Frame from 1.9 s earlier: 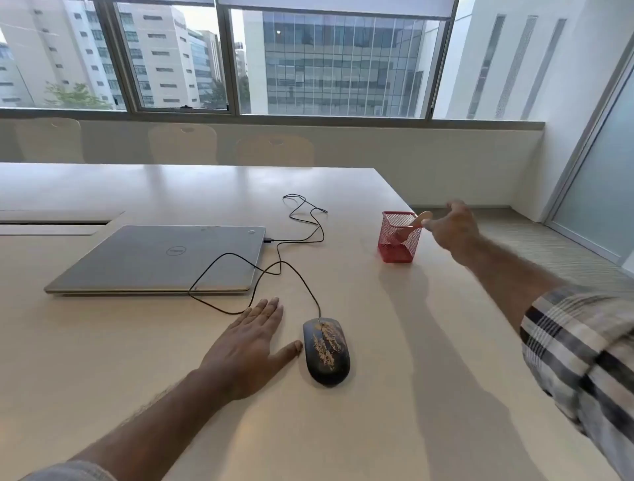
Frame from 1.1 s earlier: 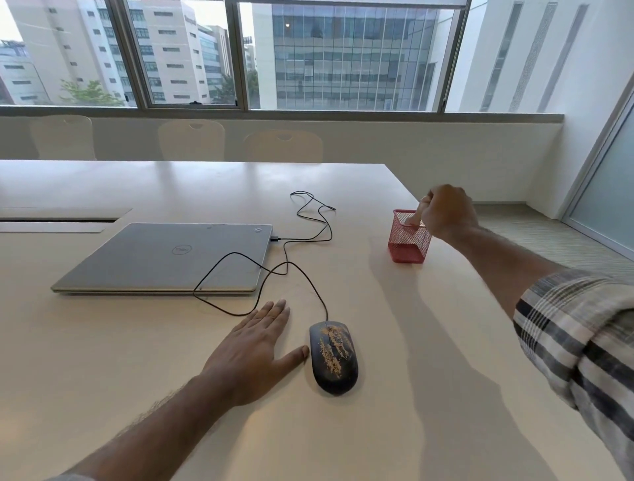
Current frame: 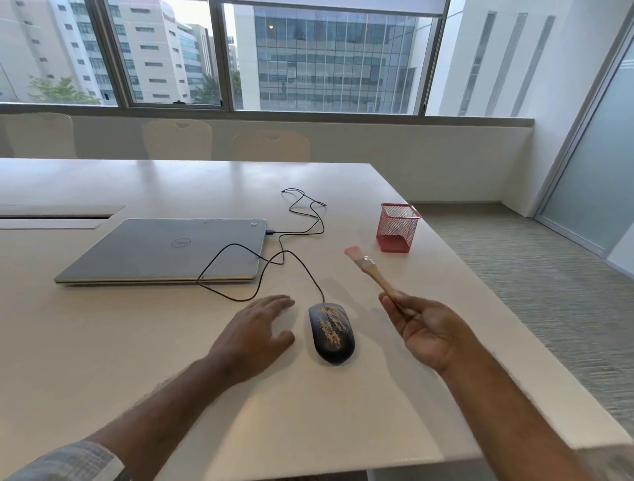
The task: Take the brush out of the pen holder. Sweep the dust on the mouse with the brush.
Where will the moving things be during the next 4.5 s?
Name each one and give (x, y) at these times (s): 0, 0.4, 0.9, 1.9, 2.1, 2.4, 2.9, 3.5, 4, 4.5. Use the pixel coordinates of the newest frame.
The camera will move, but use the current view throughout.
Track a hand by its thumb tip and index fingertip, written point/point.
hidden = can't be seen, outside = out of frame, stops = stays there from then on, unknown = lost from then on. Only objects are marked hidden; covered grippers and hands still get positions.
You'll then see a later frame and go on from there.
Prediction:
wooden brush with pink bristles: (377, 276) (378, 296) (360, 294) (356, 383) (340, 441) outside outside outside outside outside
black wired computer mouse: (332, 333) (332, 333) (331, 331) (309, 426) outside outside outside outside outside outside
left hand: (293, 332)/(292, 295) (336, 373)/(308, 294) (341, 369)/(310, 302) outside/(292, 360) outside/(276, 408) outside/(244, 480) outside outside outside outside
right hand: (388, 300)/(385, 295) (383, 318)/(375, 322) (370, 312)/(358, 317) (365, 415)/(351, 422) outside outside outside outside outside outside

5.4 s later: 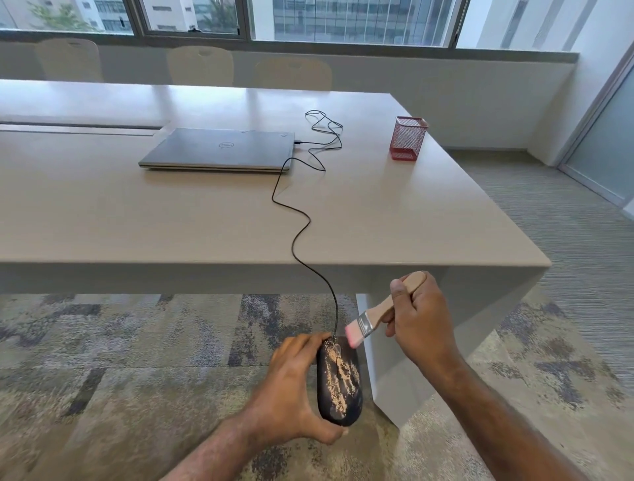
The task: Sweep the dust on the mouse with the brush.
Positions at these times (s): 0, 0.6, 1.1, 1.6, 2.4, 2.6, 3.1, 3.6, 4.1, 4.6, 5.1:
wooden brush with pink bristles: (383, 308) (379, 313) (382, 313) (380, 329) (379, 312) (368, 316) (366, 309) (365, 306) (354, 313) (364, 317) (360, 306)
black wired computer mouse: (339, 381) (339, 378) (333, 368) (330, 365) (332, 372) (334, 375) (335, 379) (336, 382) stops
left hand: (346, 434)/(330, 329) (347, 430)/(327, 327) (340, 416)/(323, 321) (339, 410)/(319, 322) (340, 420)/(323, 327) (342, 424)/(327, 329) (344, 428)/(328, 332) (346, 432)/(330, 334) (344, 433)/(330, 336) (341, 433)/(326, 336) (340, 437)/(329, 339)
right hand: (395, 279)/(396, 291) (391, 282)/(392, 294) (396, 285)/(396, 296) (393, 301)/(394, 311) (390, 284)/(390, 296) (377, 286)/(379, 299) (375, 279)/(377, 294) (372, 277)/(376, 291) (352, 283)/(360, 297) (359, 290)/(366, 302) (357, 284)/(361, 293)

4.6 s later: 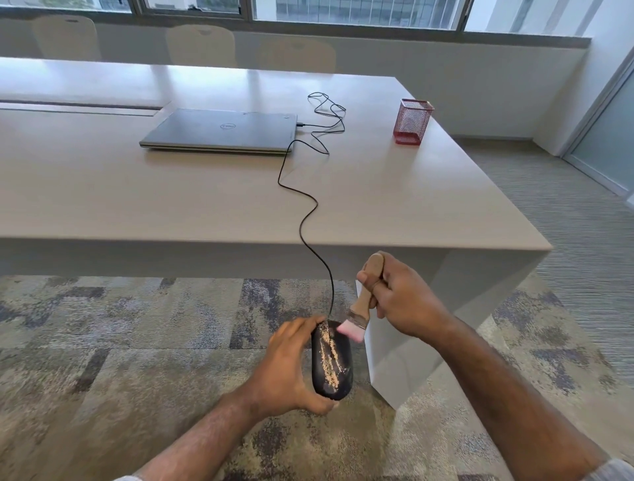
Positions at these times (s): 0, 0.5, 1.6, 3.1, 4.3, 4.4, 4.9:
wooden brush with pink bristles: (364, 297) (360, 285) (354, 291) (370, 298) (379, 320) (376, 318) (362, 325)
black wired computer mouse: (332, 360) (333, 361) (332, 368) (333, 358) (316, 339) stops
left hand: (339, 406)/(326, 315) (338, 410)/(328, 317) (338, 415)/(325, 320) (339, 405)/(324, 313) (326, 380)/(308, 307) stops
right hand: (359, 270)/(366, 281) (357, 264)/(362, 273) (350, 276)/(354, 281) (382, 270)/(381, 282) (389, 297)/(387, 305) (390, 297)/(385, 305) (374, 302)/(371, 311)

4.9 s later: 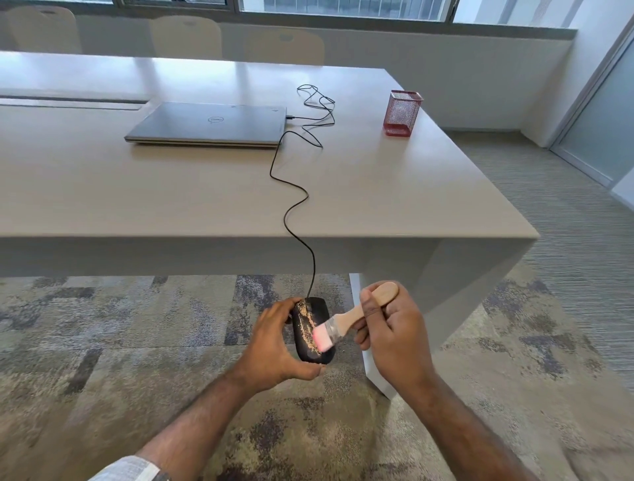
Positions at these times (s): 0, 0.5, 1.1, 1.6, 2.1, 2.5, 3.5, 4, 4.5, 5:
wooden brush with pink bristles: (355, 315) (347, 319) (357, 307) (350, 302) (334, 309) (332, 312) (359, 304) (359, 300) (363, 301) (372, 311)
black wired computer mouse: (313, 330) (313, 328) (313, 331) (316, 335) (318, 340) (319, 345) (319, 348) (319, 350) (320, 349) (311, 336)
left hand: (323, 370)/(298, 296) (324, 368)/(299, 295) (323, 369)/(300, 293) (324, 375)/(304, 299) (326, 380)/(305, 300) (327, 384)/(305, 303) (327, 389)/(305, 306) (328, 392)/(305, 305) (331, 392)/(307, 305) (320, 378)/(301, 298)
right hand: (366, 292)/(363, 301) (357, 295)/(354, 304) (363, 287)/(360, 296) (356, 279)/(355, 289) (342, 285)/(342, 295) (339, 287)/(340, 299) (365, 278)/(364, 288) (373, 275)/(371, 285) (376, 277)/(375, 286) (384, 290)/(381, 297)

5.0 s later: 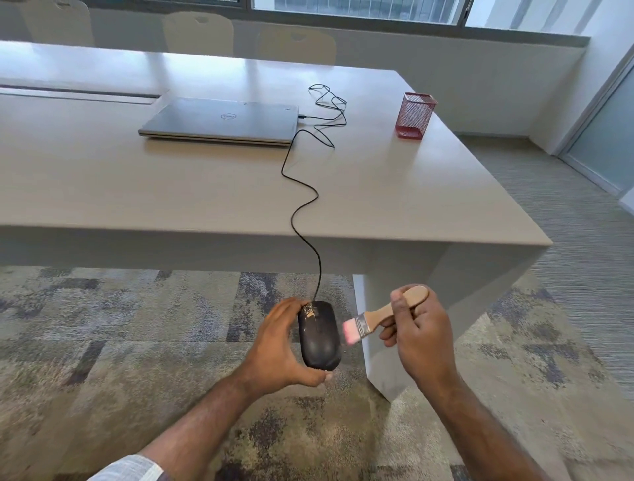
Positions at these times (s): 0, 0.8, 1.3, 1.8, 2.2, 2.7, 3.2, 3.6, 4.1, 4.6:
wooden brush with pink bristles: (383, 313) (377, 314) (347, 307) (365, 328) (361, 331) (359, 326) (364, 325) (363, 325) (358, 331) (358, 336)
black wired computer mouse: (320, 336) (314, 326) (320, 332) (326, 339) (329, 341) (330, 338) (336, 336) (335, 337) (331, 337) (319, 334)
left hand: (328, 379)/(311, 298) (327, 364)/(301, 287) (332, 371)/(305, 293) (332, 382)/(318, 300) (333, 383)/(322, 300) (339, 385)/(319, 291) (319, 353)/(309, 351) (347, 385)/(301, 302) (358, 367)/(320, 325) (335, 365)/(314, 334)
right hand: (396, 293)/(393, 300) (388, 295)/(386, 299) (350, 290)/(349, 295) (370, 316)/(360, 316) (352, 324)/(335, 323) (339, 323)/(328, 324) (344, 320)/(336, 323) (343, 322)/(335, 323) (338, 324)/(327, 329) (359, 320)/(346, 332)

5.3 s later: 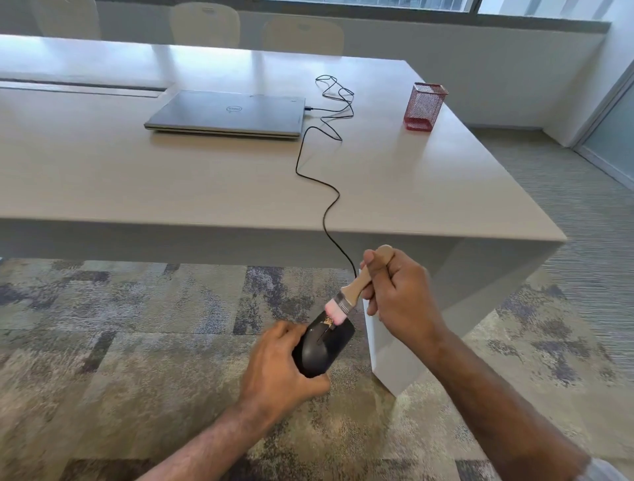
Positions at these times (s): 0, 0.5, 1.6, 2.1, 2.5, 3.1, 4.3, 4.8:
wooden brush with pink bristles: (358, 285) (342, 293) (350, 296) (351, 287) (347, 283) (339, 295) (370, 284) (363, 293)
left hand: (331, 379)/(315, 330) (331, 386)/(320, 340) (338, 385)/(327, 337) (336, 379)/(325, 335) (336, 377)/(325, 339) stops
right hand: (366, 252)/(363, 277) (335, 263)/(344, 286) (334, 279)/(351, 289) (337, 270)/(352, 281) (338, 267)/(352, 278) (333, 256)/(350, 277) (371, 252)/(381, 274) (357, 269)/(372, 283)

